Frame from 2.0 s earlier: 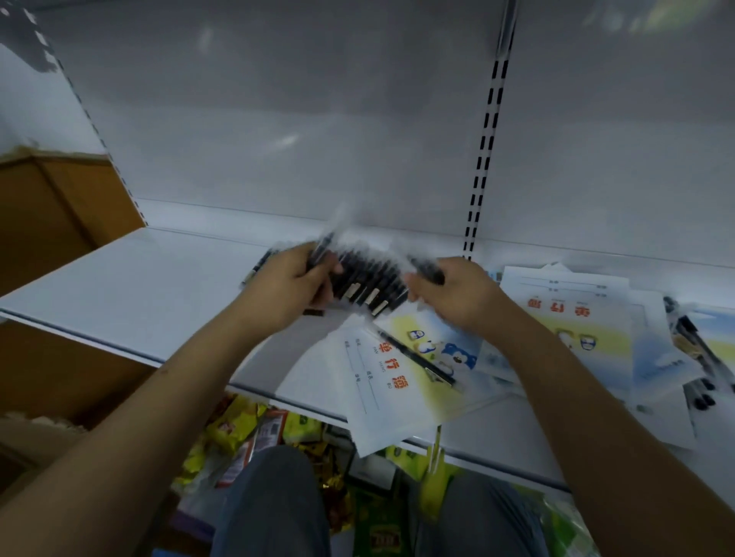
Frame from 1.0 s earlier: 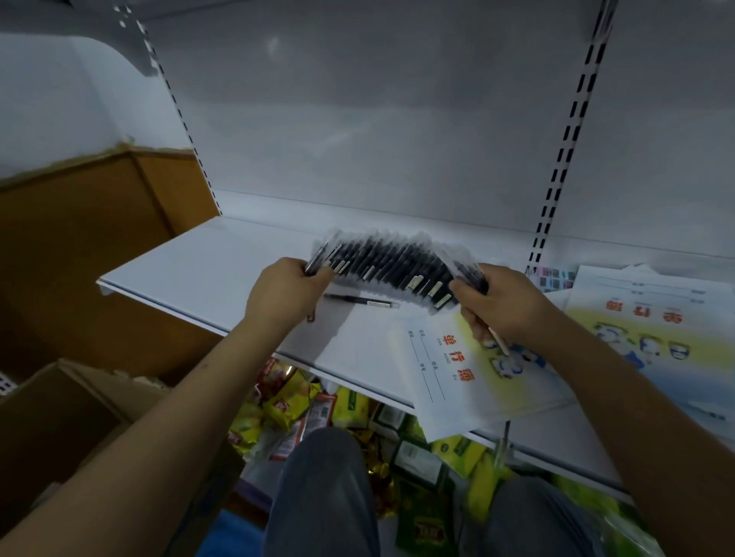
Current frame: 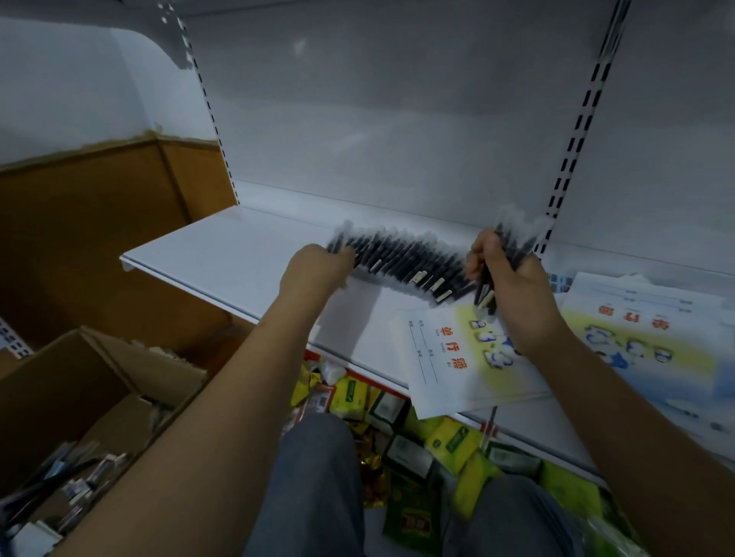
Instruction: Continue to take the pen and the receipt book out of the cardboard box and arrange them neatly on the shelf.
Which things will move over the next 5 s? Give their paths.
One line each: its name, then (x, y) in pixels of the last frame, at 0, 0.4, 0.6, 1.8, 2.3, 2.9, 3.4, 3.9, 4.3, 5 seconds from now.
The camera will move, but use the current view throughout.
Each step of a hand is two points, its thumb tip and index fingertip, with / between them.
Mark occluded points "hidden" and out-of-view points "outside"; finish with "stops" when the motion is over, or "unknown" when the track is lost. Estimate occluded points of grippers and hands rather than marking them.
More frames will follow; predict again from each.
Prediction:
small bunch of black pens: (340, 241) (350, 244) (334, 223) hidden hidden hidden hidden hidden hidden hidden
bunch of black pens with clear caps: (501, 255) (475, 251) (429, 238) hidden hidden hidden hidden hidden hidden hidden
left hand: (346, 252)/(340, 278) (353, 269)/(357, 249) (326, 249)/(324, 243) (322, 256)/(336, 233) (326, 257)/(339, 236) (329, 273)/(345, 250) (324, 267)/(336, 235) (319, 238)/(326, 227) (320, 247)/(331, 233) (439, 306)/(428, 287)
right hand: (489, 234)/(473, 260) (459, 269)/(454, 278) (424, 247)/(431, 264) (345, 271)/(349, 229) (337, 261)/(373, 236) (352, 266)/(365, 267) (344, 275)/(360, 241) (349, 266)/(363, 235) (351, 267)/(366, 241) (530, 323)/(550, 271)

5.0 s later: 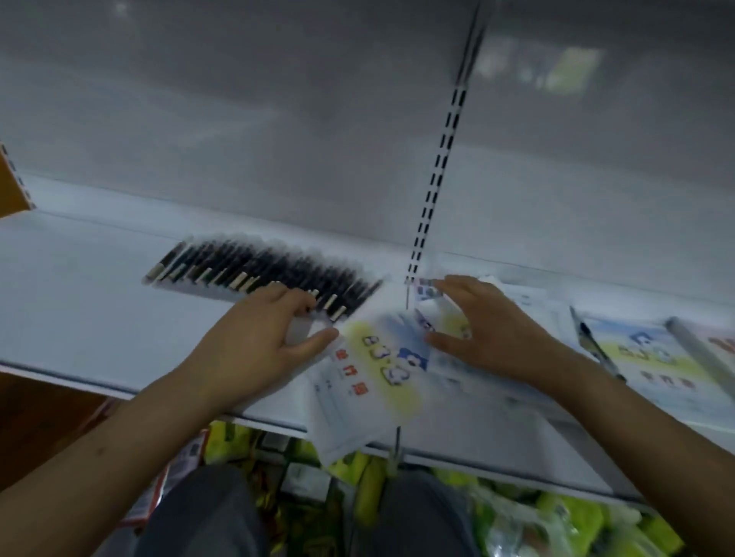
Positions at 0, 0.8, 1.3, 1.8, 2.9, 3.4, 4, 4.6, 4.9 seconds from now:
blue and yellow cartoon booklets: (370, 379) (355, 371) (313, 332) (313, 249) (394, 333) (348, 317) (373, 308) (429, 268) (397, 307)
blue and yellow cartoon booklets: (523, 322) (497, 271) (393, 306) (359, 257) (353, 264) (332, 254) hidden hidden hidden
thin cartoon-cover booklets: hidden (603, 404) (603, 404) (603, 404) (604, 309) (655, 305) (425, 289) (544, 231) hidden
cartoon booklet with white back: hidden (602, 431) (602, 431) (602, 431) (602, 431) (602, 431) (517, 354) (454, 302) (424, 310)
left hand: (336, 332)/(319, 308) (321, 360)/(318, 345) (303, 295)/(307, 299) (310, 284)/(324, 249) (377, 283)/(377, 271) (330, 257)/(348, 267) (342, 275)/(344, 259) (407, 270)/(423, 267) (386, 291)/(387, 267)
right hand: (422, 334)/(432, 280) (576, 258)/(567, 274) (414, 250)/(409, 261) (411, 225)/(413, 236) (625, 261)/(627, 276) (465, 218)/(451, 209) (512, 322)/(526, 285) (489, 208)/(480, 217) (401, 183)/(409, 214)

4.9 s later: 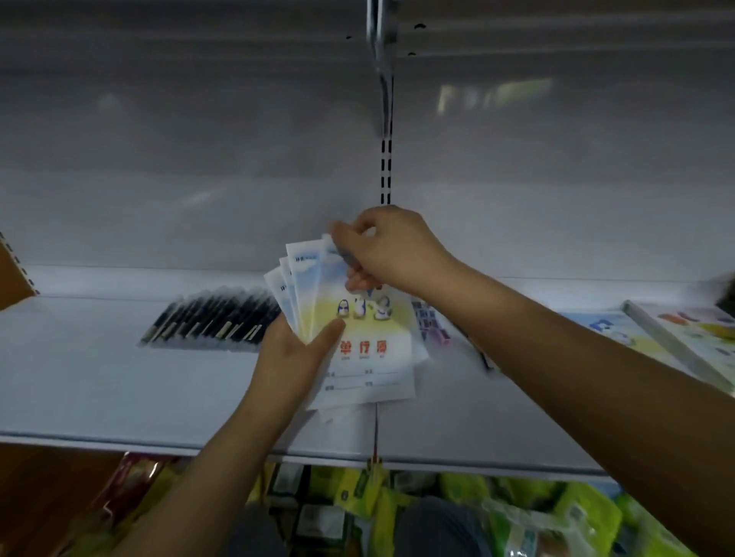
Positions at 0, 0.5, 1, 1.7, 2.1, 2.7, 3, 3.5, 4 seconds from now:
blue and yellow cartoon booklets: (327, 327) (371, 290) (399, 315) (660, 315) (602, 344) (620, 347) stops
cartoon booklet with white back: (365, 327) (379, 285) hidden hidden hidden hidden hidden hidden hidden
handful of black pens: hidden hidden hidden hidden hidden hidden hidden (462, 278) (456, 302)
long black pen: (579, 402) (579, 402) (579, 402) (579, 402) (579, 402) (579, 402) (579, 402) (569, 396) (541, 263)
left hand: (342, 318)/(338, 297) (348, 307)/(344, 282) (377, 370)/(365, 314) (568, 330)/(564, 304) (547, 350)/(537, 317) (530, 339)/(505, 334) (512, 328)/(494, 333) (468, 281)/(481, 278) (472, 276)/(493, 297)
right hand: (336, 226)/(352, 249) (409, 236)/(407, 235) (421, 301)/(422, 284) (692, 311)/(692, 298) (600, 345)/(606, 305) (535, 336)/(548, 336) (541, 329)/(548, 332) (542, 351)/(582, 370) (536, 256)/(525, 259)

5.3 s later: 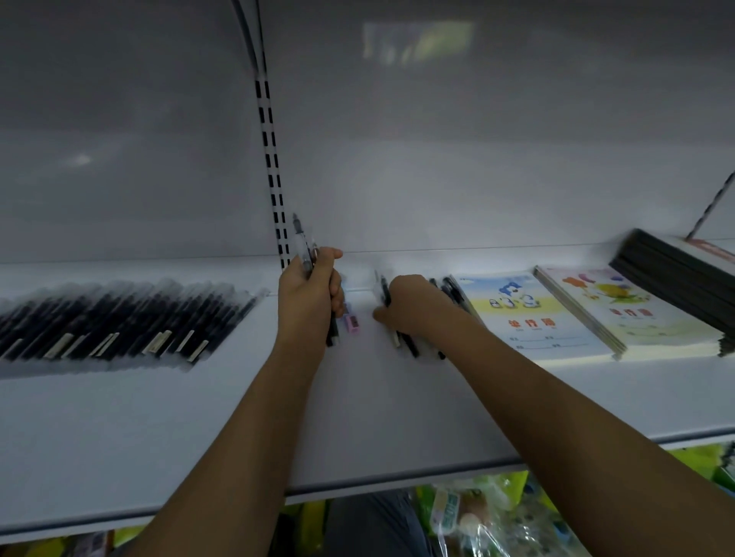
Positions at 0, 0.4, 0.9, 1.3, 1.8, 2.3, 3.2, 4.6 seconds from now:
handful of black pens: (310, 264) (361, 275) (393, 314) (329, 311) (98, 293) hidden hidden hidden
few black pens with clear caps: (390, 308) (406, 249) (410, 332) hidden hidden hidden hidden hidden
left hand: (326, 253)/(339, 260) (378, 265)/(390, 263) (414, 295)/(417, 299) (365, 288)/(354, 307) (119, 290)/(104, 292) (126, 310)/(100, 278) (123, 343)/(133, 288) (286, 359)/(290, 347)
right hand: (378, 306)/(400, 308) (382, 247)/(381, 266) (416, 251)/(412, 259) (412, 262)/(402, 284) (247, 329)/(226, 329) (229, 343)/(197, 299) (238, 344)/(204, 302) (332, 341)/(336, 339)

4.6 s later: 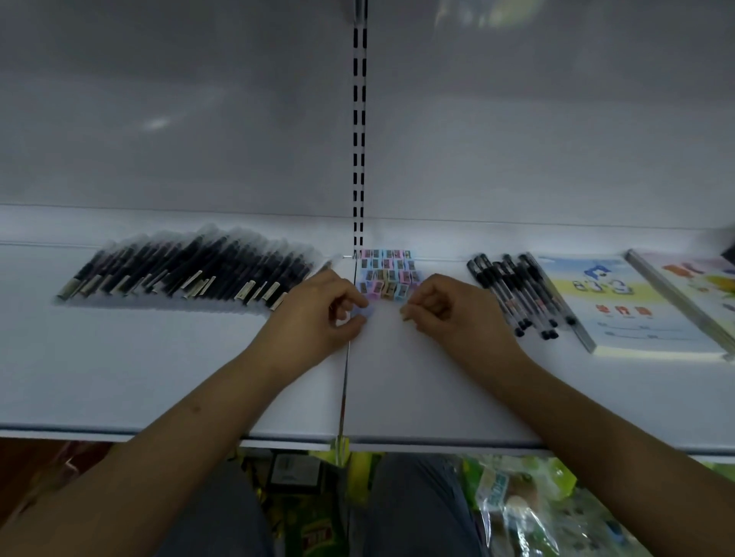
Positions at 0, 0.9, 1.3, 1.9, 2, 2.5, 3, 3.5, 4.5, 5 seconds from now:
left hand: (358, 319)/(364, 308) (381, 322)/(364, 291) (386, 310)/(369, 286) (371, 310)/(364, 290) (372, 308)/(363, 292) (373, 304)/(358, 271) (360, 304)/(359, 267) (370, 306)/(357, 299) (361, 293)/(351, 278) (353, 273)/(356, 261)
right hand: (407, 306)/(410, 304) (419, 308)/(434, 284) (406, 298)/(416, 292) (389, 312)/(392, 310) (385, 308)/(390, 310) (409, 309)/(429, 267) (410, 301)/(418, 265) (403, 296)/(411, 282) (409, 285)/(406, 282) (425, 280)/(419, 261)

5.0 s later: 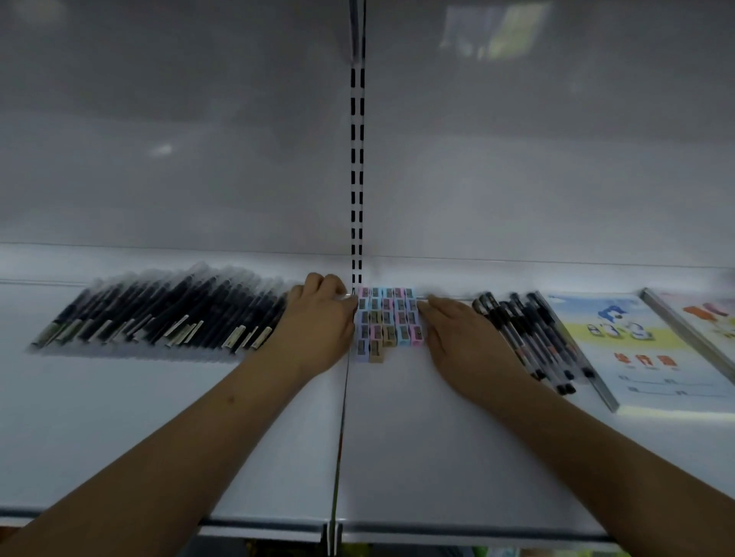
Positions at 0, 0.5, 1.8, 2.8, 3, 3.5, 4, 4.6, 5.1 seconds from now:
loose bunch of labelled black pens: hidden hidden outside outside outside outside outside outside (243, 245)
right hand: (429, 324)/(422, 301) (434, 325)/(432, 309) outside outside outside outside outside outside (231, 219)/(232, 232)

